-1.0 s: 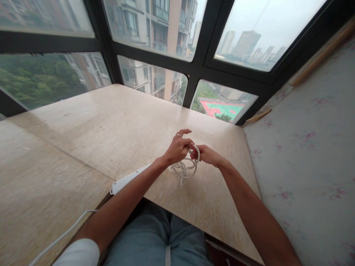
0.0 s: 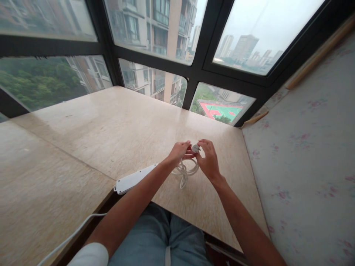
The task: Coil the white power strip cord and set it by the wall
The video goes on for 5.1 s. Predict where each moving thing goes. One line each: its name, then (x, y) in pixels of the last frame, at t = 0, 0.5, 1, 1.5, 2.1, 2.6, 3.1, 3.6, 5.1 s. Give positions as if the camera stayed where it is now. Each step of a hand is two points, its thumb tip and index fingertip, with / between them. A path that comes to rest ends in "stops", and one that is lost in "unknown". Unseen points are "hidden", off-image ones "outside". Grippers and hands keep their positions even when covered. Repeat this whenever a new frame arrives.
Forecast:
white power strip with cord and plug: (134, 179) (139, 177) (148, 176) (153, 164) (123, 157) (108, 160) (121, 158) (111, 159) (107, 160)
left hand: (190, 141)/(193, 148) (179, 144)/(180, 151) (177, 151)/(176, 150) (166, 166)/(168, 156) (138, 152)/(135, 143) (123, 152)/(117, 147) (126, 159)/(120, 151) (112, 166)/(114, 156) (189, 200)/(183, 211)
right hand: (195, 150)/(195, 147) (226, 154)/(228, 156) (231, 156)/(233, 158) (229, 156)/(234, 157) (223, 151)/(228, 153) (175, 171)/(180, 167) (132, 176)/(129, 167) (175, 183)/(170, 178) (217, 196)/(209, 194)

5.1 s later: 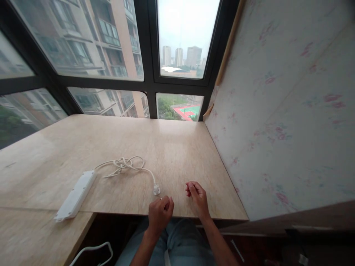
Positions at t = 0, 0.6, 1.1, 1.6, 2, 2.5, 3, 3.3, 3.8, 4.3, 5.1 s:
white power strip with cord and plug: (77, 195) (77, 195) (77, 195) (77, 195) (81, 194) (74, 199) (84, 193) (85, 193) (73, 196) (107, 172) (113, 167)
left hand: (170, 198)/(167, 210) (167, 194)/(163, 206) (160, 192)/(152, 203) (103, 171)/(102, 164) (98, 179)/(86, 173) (90, 175)/(87, 178) (91, 175)/(90, 179) (99, 170)/(96, 168) (128, 176)/(123, 174) (160, 179)/(161, 178) (174, 176)/(175, 168)
right hand: (190, 183)/(186, 185) (190, 183)/(186, 185) (189, 185)/(188, 186) (187, 186)/(188, 186) (186, 187)/(187, 187) (186, 187)/(186, 187) (186, 187)/(186, 187) (183, 188)/(184, 187) (160, 185)/(159, 177) (201, 164)/(203, 161) (190, 153)/(192, 144)

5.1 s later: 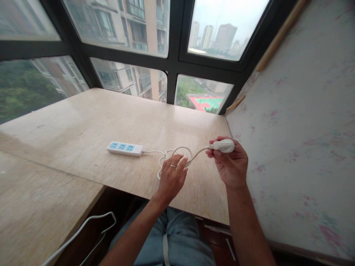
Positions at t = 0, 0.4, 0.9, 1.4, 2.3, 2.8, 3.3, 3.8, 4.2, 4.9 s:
left hand: (186, 169)/(189, 161) (181, 156)/(178, 155) (170, 144)/(169, 146) (173, 148)/(172, 148) (167, 146)/(168, 147) (168, 147)/(169, 146) (169, 144)/(168, 144) (176, 154)/(172, 149) (173, 161)/(172, 154) (164, 150)/(166, 152)
right hand: (215, 150)/(219, 140) (202, 135)/(201, 129) (174, 151)/(174, 153) (173, 148)/(174, 151) (181, 141)/(180, 147) (189, 164)/(190, 163) (195, 164)/(194, 162) (199, 133)/(197, 133) (218, 127)/(220, 124) (193, 141)/(191, 141)

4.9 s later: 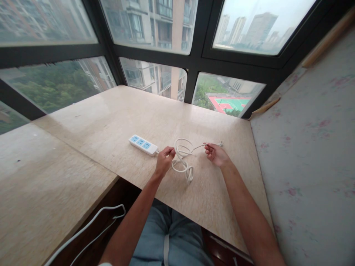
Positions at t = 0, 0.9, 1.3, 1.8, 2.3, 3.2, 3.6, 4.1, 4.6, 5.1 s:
white power strip with cord and plug: (144, 145) (138, 144) (131, 142) (119, 138) (116, 137) (114, 135) (117, 136) (116, 135) stops
left hand: (176, 150)/(178, 152) (165, 132)/(166, 136) (159, 141)/(162, 141) (145, 145)/(146, 145) (142, 146)/(145, 146) (198, 169)/(199, 156) (200, 167)/(195, 162) (192, 156)/(193, 158) (188, 154)/(190, 157) (188, 154)/(191, 158)
right hand: (207, 144)/(205, 144) (186, 170)/(185, 161) (224, 144)/(220, 145) (246, 134)/(243, 137) (262, 138)/(259, 141) (214, 143)/(211, 143) (214, 138)/(218, 128) (195, 161)/(199, 162) (200, 157)/(201, 159) (203, 168)/(202, 163)

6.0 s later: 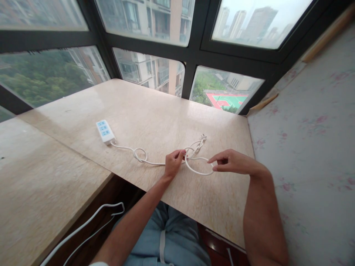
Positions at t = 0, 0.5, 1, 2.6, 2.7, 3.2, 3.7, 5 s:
left hand: (185, 151)/(187, 154) (184, 150)/(186, 154) (184, 149)/(185, 156) (179, 147)/(182, 151) (179, 147)/(182, 152) (183, 152)/(179, 147) (187, 156)/(181, 147) (189, 161)/(188, 156)
right hand: (211, 168)/(207, 164) (183, 158)/(185, 161) (186, 172)/(189, 173) (244, 183)/(235, 177) (251, 172)/(242, 171) (250, 150)/(244, 154) (226, 155)/(221, 155) (208, 145)/(204, 147)

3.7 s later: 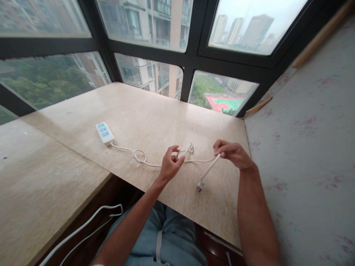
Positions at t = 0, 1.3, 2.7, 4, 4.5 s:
left hand: (183, 157)/(178, 148) (185, 161)/(185, 157) (173, 164)/(179, 164) (157, 146)/(162, 143) (185, 156)/(189, 150)
right hand: (220, 155)/(215, 155) (204, 146)/(200, 148) (220, 129)/(219, 130) (209, 166)/(211, 171) (219, 170)/(219, 169)

